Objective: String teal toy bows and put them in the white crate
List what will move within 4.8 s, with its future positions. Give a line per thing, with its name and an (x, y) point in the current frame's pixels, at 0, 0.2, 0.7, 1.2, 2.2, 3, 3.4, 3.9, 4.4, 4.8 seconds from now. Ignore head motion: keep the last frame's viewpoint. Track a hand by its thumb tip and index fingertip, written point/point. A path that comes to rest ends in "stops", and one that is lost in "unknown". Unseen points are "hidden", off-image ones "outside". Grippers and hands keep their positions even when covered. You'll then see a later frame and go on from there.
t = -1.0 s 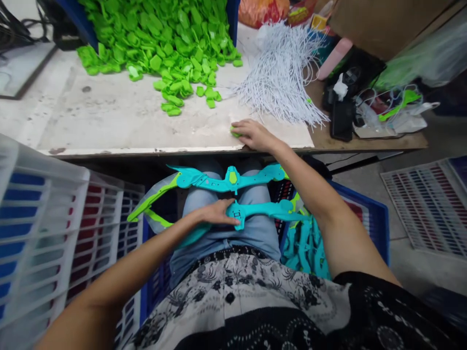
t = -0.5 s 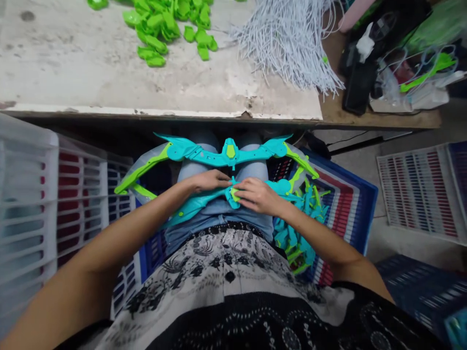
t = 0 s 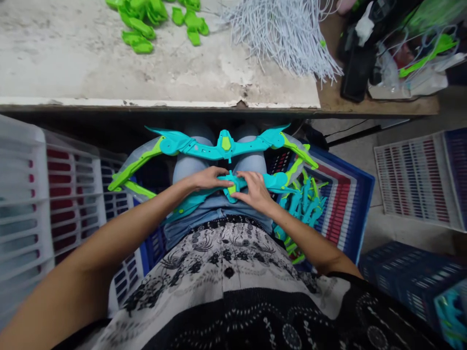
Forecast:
teal toy bow: (231, 188) (231, 186) (231, 182) (219, 178) (238, 178) (225, 179) (230, 179) (234, 180) (234, 180) (223, 190)
green plastic cap: (231, 190) (230, 190) (231, 182) (220, 177) (239, 178) (218, 178) (220, 177) (218, 186) stops
white bow string: hidden hidden hidden hidden (280, 157) (293, 144) (287, 145) (275, 196) (224, 211) (225, 213)
white bow string: hidden hidden hidden hidden (304, 143) (311, 143) (305, 143) (296, 140) (294, 139) (290, 141)
left hand: (235, 184)/(231, 181) (234, 185)/(231, 180) (230, 189)/(230, 175) (225, 180)/(216, 172) (309, 175)/(301, 176) (294, 194)/(297, 193) (300, 193)/(302, 194) (284, 201)/(276, 207) (173, 225)/(174, 227) (252, 194)/(250, 186)
right hand: (230, 194)/(233, 177) (227, 195)/(232, 169) (286, 64)/(283, 71) (275, 61)/(283, 54) (302, 184)/(296, 184) (321, 191)/(316, 191) (312, 193)/(308, 193) (311, 189)/(308, 191) (319, 185)/(316, 186) (318, 166)/(315, 167)

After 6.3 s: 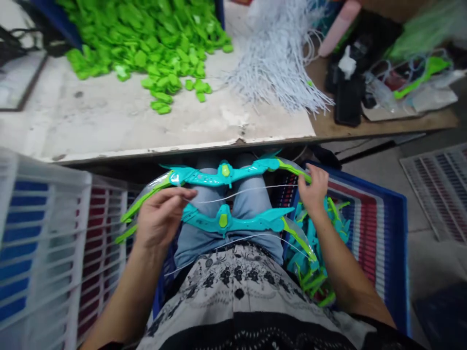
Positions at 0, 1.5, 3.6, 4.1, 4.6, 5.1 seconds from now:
teal toy bow: (225, 175) (222, 173) hidden hidden (240, 177) (227, 183)
white bow string: (244, 191) (186, 185) hidden hidden (237, 170) (226, 175)
left hand: (181, 195)/(179, 194) (102, 165)/(112, 165) unknown
right hand: (298, 174)/(301, 163) (216, 174)/(208, 168) unknown

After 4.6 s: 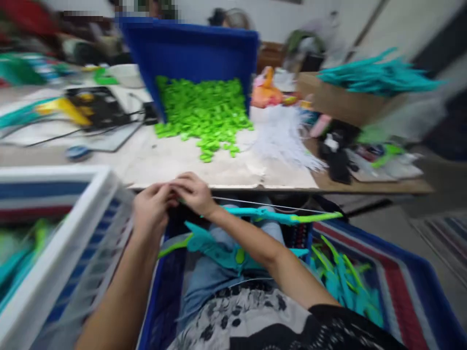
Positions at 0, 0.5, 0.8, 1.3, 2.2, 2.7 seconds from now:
teal toy bow: (239, 257) (239, 257) (239, 257) (239, 257) (242, 268) (241, 268)
white bow string: (234, 290) (234, 290) (234, 290) (234, 290) (188, 316) (186, 303)
white bow string: (266, 204) (269, 204) (277, 208) (280, 207) (287, 199) (287, 199)
right hand: (169, 188)/(163, 186) (175, 184)/(173, 188) (177, 184)/(178, 189) (179, 198)/(176, 196) (172, 254)/(163, 240) (175, 250)/(169, 235)

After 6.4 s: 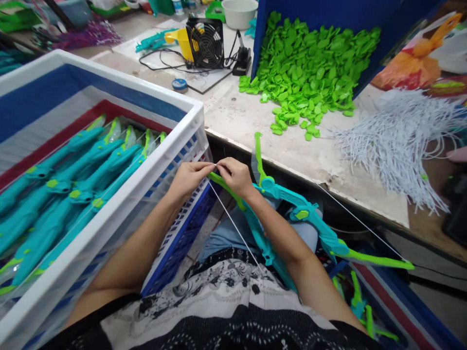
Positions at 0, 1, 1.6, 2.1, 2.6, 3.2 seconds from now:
teal toy bow: (302, 214) (294, 218) (297, 222) (294, 197) (40, 191) (77, 206)
teal toy bow: (264, 248) (275, 240) (289, 228) (285, 206) (6, 212) (55, 226)
green plastic cap: hidden hidden (292, 227) (285, 201) (1, 209) (51, 224)
white bow string: (237, 228) (272, 235) (295, 189) (270, 115) outside (6, 218)
white bow string: (354, 216) (310, 197) (302, 192) (278, 112) outside outside
left hand: (218, 167)/(217, 167) (269, 243)/(283, 233) (284, 218)/(300, 203) (265, 182)/(279, 174) (10, 220)/(5, 203) (53, 229)/(59, 219)
right hand: (219, 165)/(216, 169) (290, 219)/(288, 200) (336, 235)/(337, 219) unknown

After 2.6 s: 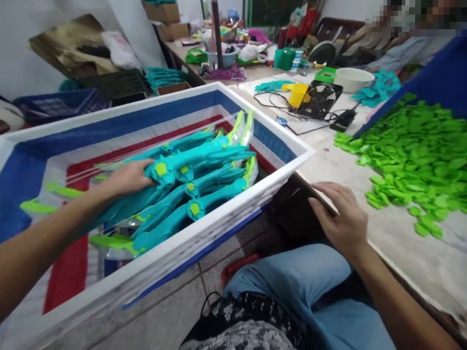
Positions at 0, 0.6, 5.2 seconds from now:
teal toy bow: (182, 168) (187, 185) hidden
teal toy bow: (161, 172) (170, 192) hidden
green plastic cap: (161, 169) (169, 189) hidden
white bow string: (150, 153) (156, 174) hidden
white bow string: (161, 144) (167, 163) hidden
left hand: (162, 180)/(161, 166) (170, 195)/(171, 188) unknown
right hand: (312, 200)/(313, 186) (274, 182)/(269, 169) outside

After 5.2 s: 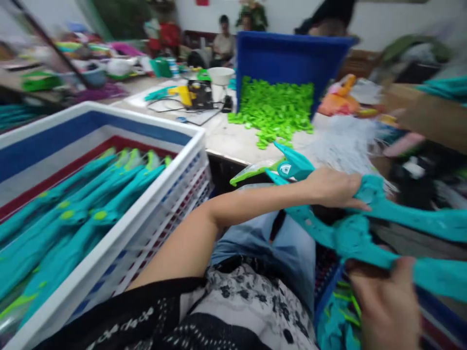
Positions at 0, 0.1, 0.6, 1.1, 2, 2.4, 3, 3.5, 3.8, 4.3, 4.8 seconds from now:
teal toy bow: (371, 194) (317, 201) (277, 202) (278, 201) (280, 203) stops
teal toy bow: (353, 240) (306, 238) (266, 238) stops
green plastic cap: hidden hidden hidden hidden hidden hidden (297, 163) (292, 193) (284, 202) stops
left hand: (372, 211)/(352, 188) (322, 211)/(308, 196) (280, 209)/(275, 195) (281, 207)/(275, 194) (279, 212)/(276, 195) (281, 209)/(280, 195) (283, 202)/(281, 202) (285, 198)/(282, 201) (288, 196)/(283, 201) (288, 201)/(283, 203) (287, 201)/(283, 202)
right hand: (369, 245)/(353, 229) (337, 241)/(319, 222) (289, 186)/(285, 191) (283, 142)/(286, 144) (283, 151)/(282, 148) (288, 154)/(287, 155) (295, 166)/(292, 159) (291, 196)/(289, 193) (283, 207)/(280, 204) (282, 207)/(285, 195) (288, 170)/(285, 173)

